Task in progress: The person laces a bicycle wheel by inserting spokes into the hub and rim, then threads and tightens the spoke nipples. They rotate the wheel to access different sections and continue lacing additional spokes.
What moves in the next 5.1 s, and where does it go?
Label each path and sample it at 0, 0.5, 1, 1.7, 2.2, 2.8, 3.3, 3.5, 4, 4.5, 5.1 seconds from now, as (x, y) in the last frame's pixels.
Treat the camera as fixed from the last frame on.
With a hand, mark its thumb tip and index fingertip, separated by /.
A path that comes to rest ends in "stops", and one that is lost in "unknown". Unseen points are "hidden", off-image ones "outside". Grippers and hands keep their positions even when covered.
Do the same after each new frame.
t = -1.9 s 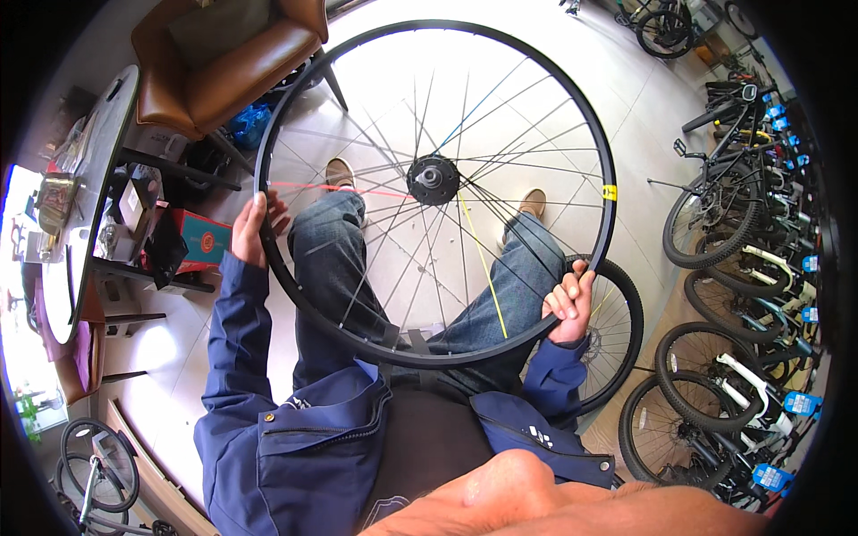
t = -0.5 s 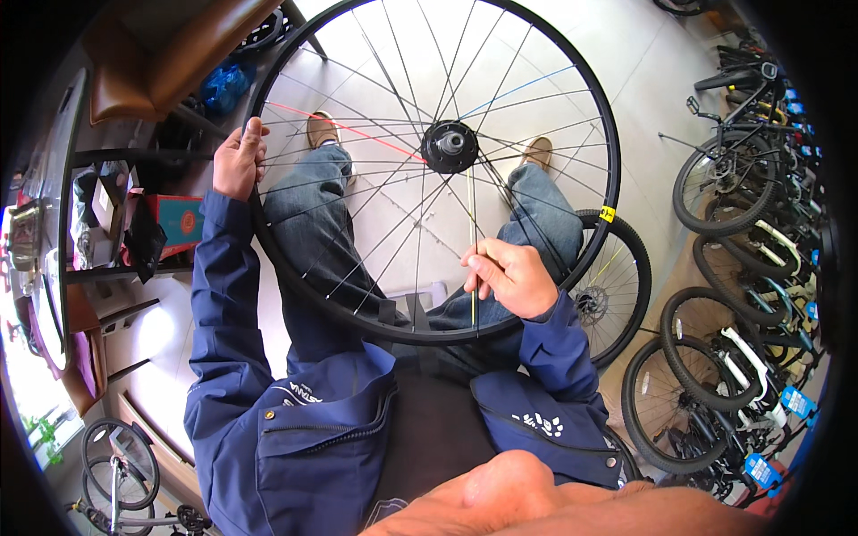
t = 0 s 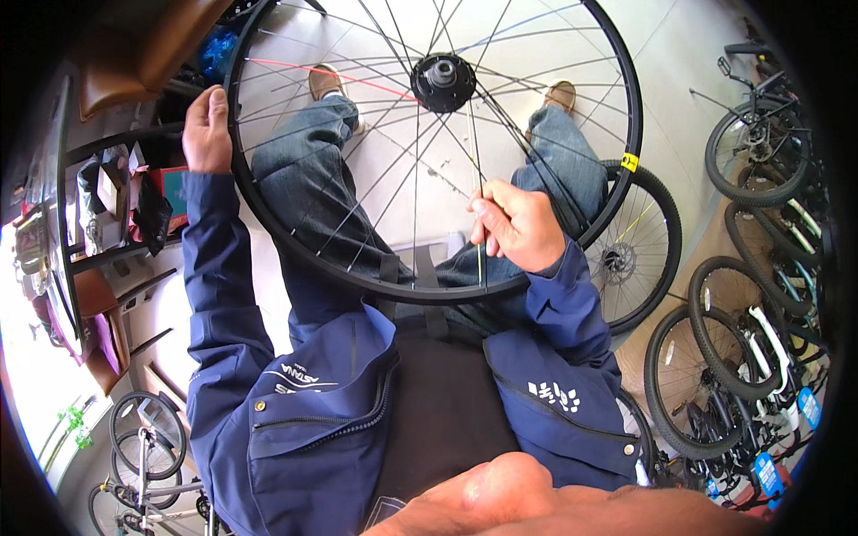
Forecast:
black spoke: (479, 190) (483, 194) (491, 188) (488, 191) (485, 193) (474, 193) (460, 190) (461, 189) (459, 192) stops
left hand: (214, 91)/(212, 83) (358, 282)/(359, 271) (346, 297)/(344, 282) (352, 289)/(350, 267) (374, 306)/(378, 285) (398, 306)/(423, 291) (404, 304)/(420, 291) (405, 304)/(421, 292) (404, 304)/(419, 294) (409, 286)/(420, 273) (449, 260)/(445, 260)
right hand: (478, 201)/(472, 211) (483, 202)/(473, 210) (485, 206)/(477, 210) (479, 211)/(473, 217) (479, 210)/(472, 214) (469, 218)/(462, 210) (453, 221)/(446, 210) (454, 222)/(447, 211) (456, 224)/(450, 218) stops

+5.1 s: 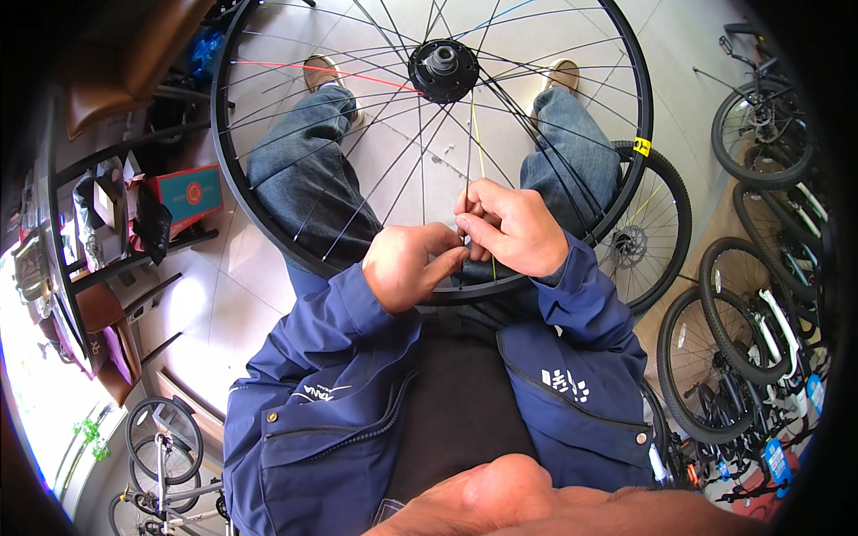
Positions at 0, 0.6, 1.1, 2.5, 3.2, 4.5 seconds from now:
black bicycle wheel with colored spokes, no tire: (442, 72) (440, 76) (436, 80) (393, 108) (404, 96) (471, 38)
black spoke: (468, 188) (464, 185) (462, 177) (437, 192) (444, 182) hidden
left hand: (461, 254)/(457, 254) (461, 254)/(459, 251) (460, 246)/(455, 223) (452, 244)/(446, 251) (456, 236)/(448, 245) (444, 38)/(455, 60)
right hand: (463, 221)/(462, 217) (461, 219)/(463, 222) (460, 214)/(461, 216) (479, 141)/(478, 125) (533, 181)/(532, 184) (588, 49)/(578, 46)

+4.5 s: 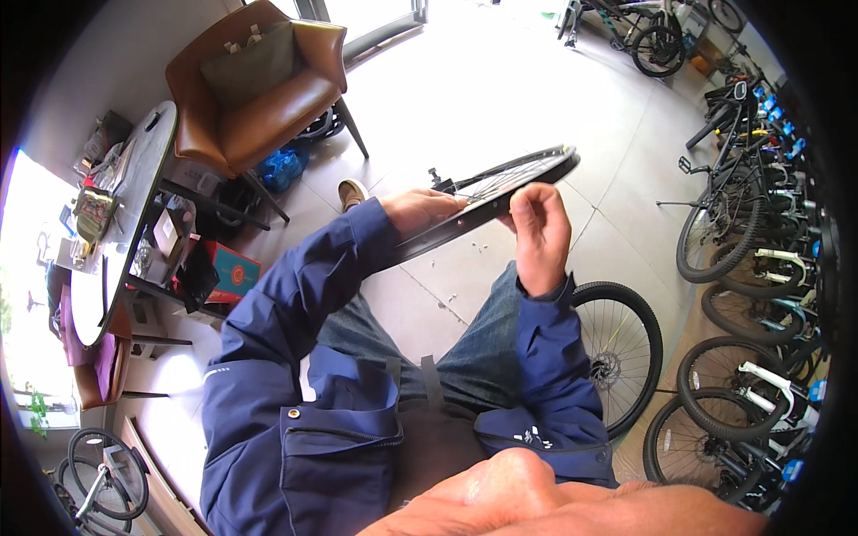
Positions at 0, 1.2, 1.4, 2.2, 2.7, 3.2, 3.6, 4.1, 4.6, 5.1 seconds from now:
black bicycle wheel with colored spokes, no tire: (469, 201) (454, 249) (454, 248) (444, 246) stops
small silver spoke nipple: hidden (485, 226) (477, 239) (469, 241) (476, 228) (473, 220) (469, 220) (467, 218) hidden hidden
left hand: (455, 200)/(459, 215) (455, 249)/(468, 262) (455, 251)/(470, 263) (468, 249)/(479, 254) (477, 237)/(493, 238) (477, 235)/(488, 235) (473, 233)/(485, 234) (471, 235)/(483, 235) (457, 232)/(471, 236) (440, 237)/(466, 237)
right hand: (518, 197)/(517, 198) (489, 233)/(490, 225) (482, 243)/(479, 233) (477, 241)/(478, 233) (483, 233)/(482, 222) (480, 225)/(477, 215) (479, 221)/(473, 212) (475, 221)/(471, 214) (484, 235)/(480, 220) (462, 245)/(464, 218)

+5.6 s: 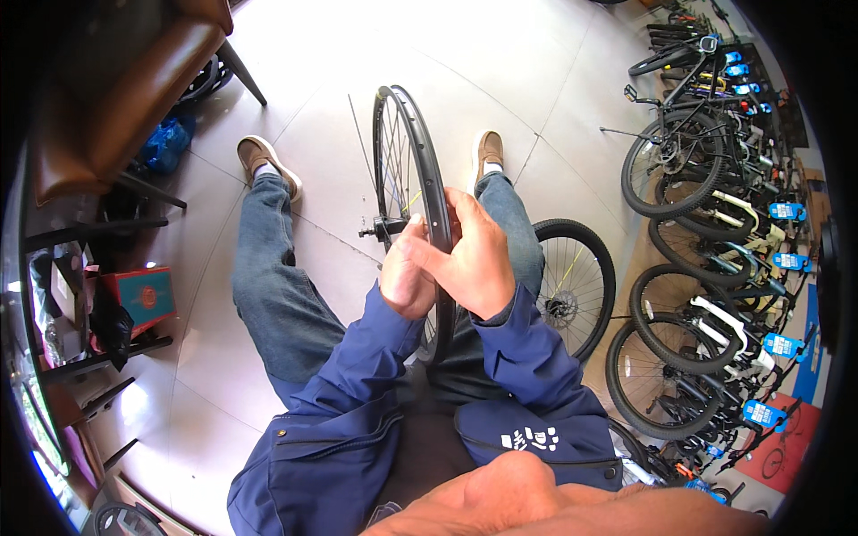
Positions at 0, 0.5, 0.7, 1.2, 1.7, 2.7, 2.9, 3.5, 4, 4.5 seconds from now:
black bicycle wheel with colored spokes, no tire: (408, 225) (421, 230) (420, 232) (406, 202) (310, 35) (375, 50) (389, 72) (372, 85) (388, 94) (376, 81)
left hand: (408, 218)/(440, 214) (368, 249)/(374, 253) (381, 241)/(396, 247) (358, 198)/(375, 213) (319, 63)/(282, 82) (413, 132)/(404, 98) (408, 157)/(425, 120) (372, 168)/(384, 123) (390, 176)/(407, 138) (365, 178)/(380, 147)
right hand: (407, 239)/(438, 194) (428, 207)/(443, 190) (423, 214)/(440, 192) (452, 194)/(463, 174) (481, 168)/(464, 153) (402, 164)/(386, 161) (405, 167)/(389, 164) (401, 176)/(381, 177) (431, 179)/(413, 176) (420, 176)/(401, 182)

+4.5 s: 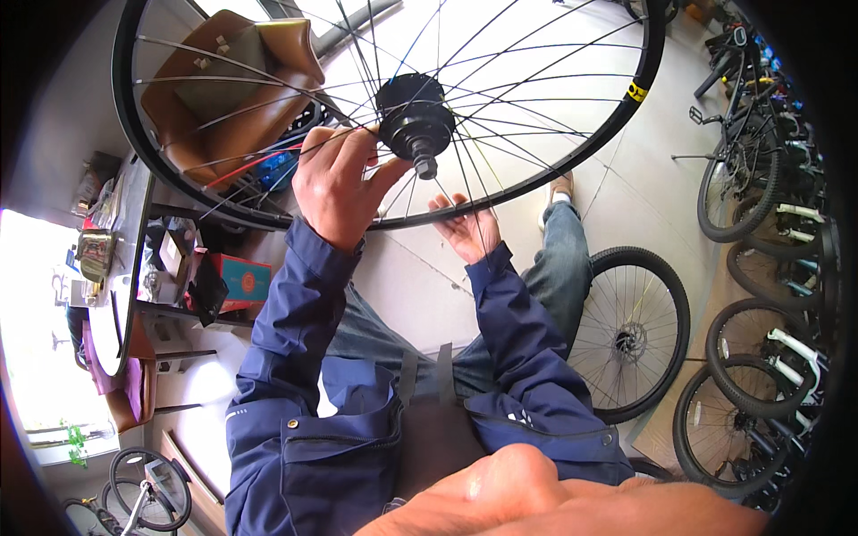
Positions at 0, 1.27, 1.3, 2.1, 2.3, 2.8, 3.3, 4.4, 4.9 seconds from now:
black bicycle wheel with colored spokes, no tire: (412, 114) (436, 183) (438, 184) (443, 176) stops
left hand: (379, 165)/(377, 141) (436, 188)/(427, 193) (437, 190)/(428, 195) (434, 202)/(422, 192) (422, 213)/(412, 201) (341, 269)/(342, 248) (345, 247)/(347, 248) (499, 130)/(489, 143) (569, 98)/(562, 114)
right hand: (474, 195)/(456, 199) (520, 250)/(502, 252) (517, 254)/(502, 256) (489, 285)/(494, 276) (494, 268)/(504, 261) (594, 238)/(594, 231) (567, 246)/(564, 245) (709, 233)/(707, 235) (687, 107)/(684, 110)

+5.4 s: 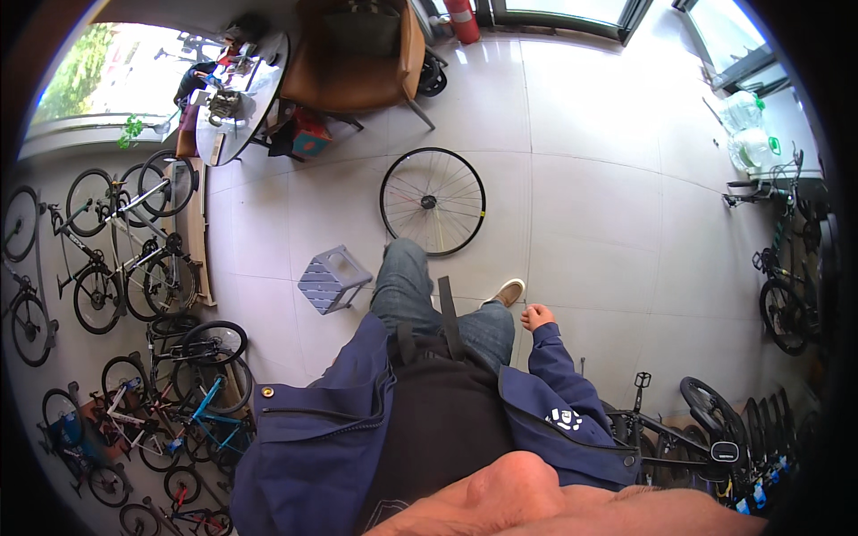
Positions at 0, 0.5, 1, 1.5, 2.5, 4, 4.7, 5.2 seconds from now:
black bicycle wheel with colored spokes, no tire: (429, 202) (429, 202) (429, 202) (439, 207) (385, 210) (351, 237) (337, 238) (334, 237)
left hand: (355, 352)/(351, 351) (319, 233)/(321, 235) (371, 223)/(371, 220) (396, 188)/(396, 189) (325, 174)/(325, 177) (343, 227)/(339, 225) stops
right hand: (528, 305)/(525, 307) (464, 298)/(462, 298) (442, 273)/(445, 277) (484, 254)/(486, 261) (437, 280)/(439, 283) (402, 316)/(409, 308) (351, 274)/(354, 271) (354, 275)/(355, 272)

